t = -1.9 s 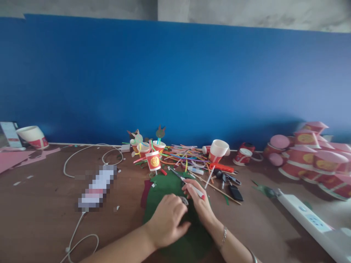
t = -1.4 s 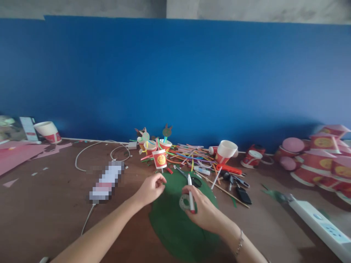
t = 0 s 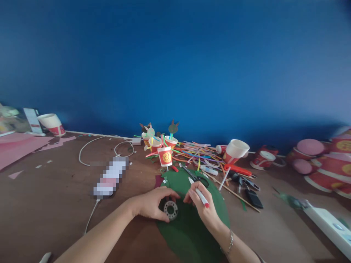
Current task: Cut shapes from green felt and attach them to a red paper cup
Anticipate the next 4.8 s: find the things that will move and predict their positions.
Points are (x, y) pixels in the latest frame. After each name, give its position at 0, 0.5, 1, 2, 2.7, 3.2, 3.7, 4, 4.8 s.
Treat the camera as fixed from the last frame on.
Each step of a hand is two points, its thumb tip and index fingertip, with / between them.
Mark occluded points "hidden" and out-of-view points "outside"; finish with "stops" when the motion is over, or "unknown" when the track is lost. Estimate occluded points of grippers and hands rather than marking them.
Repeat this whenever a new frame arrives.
white marker with red end: (199, 193) (200, 192) (200, 193) (183, 202) (175, 193) (165, 198) (174, 223) (183, 214) (188, 191)
left hand: (169, 225)/(180, 198) (168, 223)/(177, 203) (169, 224)/(177, 204) (170, 226)/(174, 203) (169, 225)/(174, 201) (167, 227)/(170, 197) (169, 224)/(175, 202) stops
right hand: (190, 190)/(192, 195) (192, 188)/(190, 189) (191, 189)/(189, 190) (177, 200)/(182, 207) (172, 197)/(174, 203) (166, 207)/(169, 209) (172, 217)/(173, 219) (176, 212)/(175, 216) (183, 187)/(185, 195)

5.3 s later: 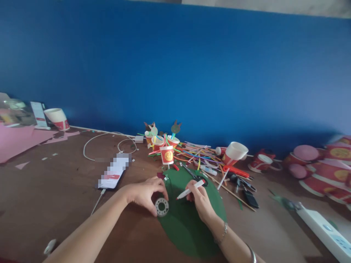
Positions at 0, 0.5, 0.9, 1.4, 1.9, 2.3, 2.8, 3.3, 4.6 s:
white marker with red end: (190, 190) (190, 191) (190, 191) (190, 191) (193, 186) (193, 187) (193, 188) (193, 188) (169, 189)
left hand: (158, 221)/(168, 201) (161, 224)/(169, 205) (160, 224)/(169, 205) (160, 222)/(169, 204) (165, 221)/(174, 202) stops
right hand: (188, 183)/(188, 192) (187, 185)/(187, 193) (187, 185)/(187, 193) (186, 185)/(187, 193) (190, 181)/(190, 189) (190, 182)/(190, 190) (189, 182)/(190, 190) (189, 183)/(187, 188) (167, 195)/(175, 203)

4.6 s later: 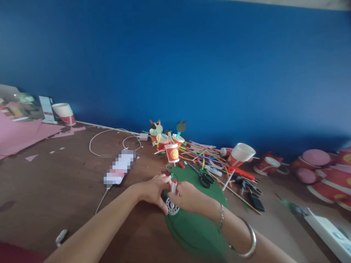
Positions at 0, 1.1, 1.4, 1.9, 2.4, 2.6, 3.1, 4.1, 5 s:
white marker with red end: (174, 188) (184, 214) (184, 200) (181, 190) (204, 178) (208, 176) (216, 181) (210, 197) (208, 198)
small tape roll: (172, 206) (171, 206) (172, 206) (173, 205) (169, 183) (167, 177) (166, 176) (162, 174) (162, 174)
left hand: (168, 218)/(174, 197) (170, 217)/(176, 200) (169, 218)/(174, 199) (169, 217)/(174, 199) (171, 192)/(172, 180) (169, 184)/(171, 170) (181, 179)/(188, 175) (184, 180)/(191, 179) (183, 180)/(190, 178)
right hand: (171, 194)/(180, 202) (177, 209)/(175, 212) (178, 200)/(177, 205) (177, 189)/(180, 196) (199, 175)/(195, 172) (206, 171)/(199, 167) (210, 173)/(204, 176) (198, 194)/(206, 199) (198, 196)/(205, 200)

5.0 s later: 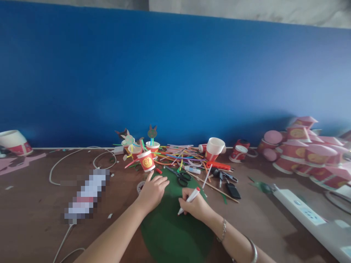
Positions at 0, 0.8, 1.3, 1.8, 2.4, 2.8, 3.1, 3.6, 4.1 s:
right hand: (180, 201)/(186, 203) (181, 192)/(187, 198) (182, 193)/(188, 198) (184, 196)/(189, 199) (183, 200)/(188, 202) (184, 195)/(190, 198) (184, 198)/(191, 199) (183, 199)/(190, 200) (183, 195)/(189, 197)

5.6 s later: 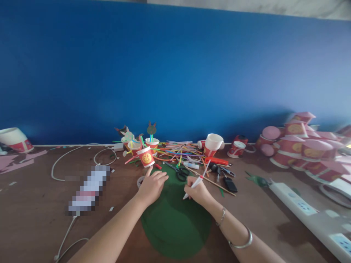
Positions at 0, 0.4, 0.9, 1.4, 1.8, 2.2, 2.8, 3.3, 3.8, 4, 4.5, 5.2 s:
white marker with red end: (193, 187) (193, 189) (192, 191) (173, 169) (185, 169) (189, 184) (191, 187) stops
left hand: (163, 182)/(170, 178) (163, 181)/(170, 179) (163, 182)/(170, 179) (150, 175)/(157, 173) (175, 195)/(179, 185) (169, 189)/(175, 180) stops
right hand: (186, 188)/(191, 189) (187, 191)/(191, 190) (183, 191)/(190, 192) (167, 171)/(165, 166) (178, 162)/(173, 167) (180, 181)/(184, 187) (182, 185)/(187, 190) (182, 186)/(187, 190) (181, 189)/(186, 192) (181, 189)/(186, 192) (181, 186)/(186, 190) (182, 186)/(187, 189)

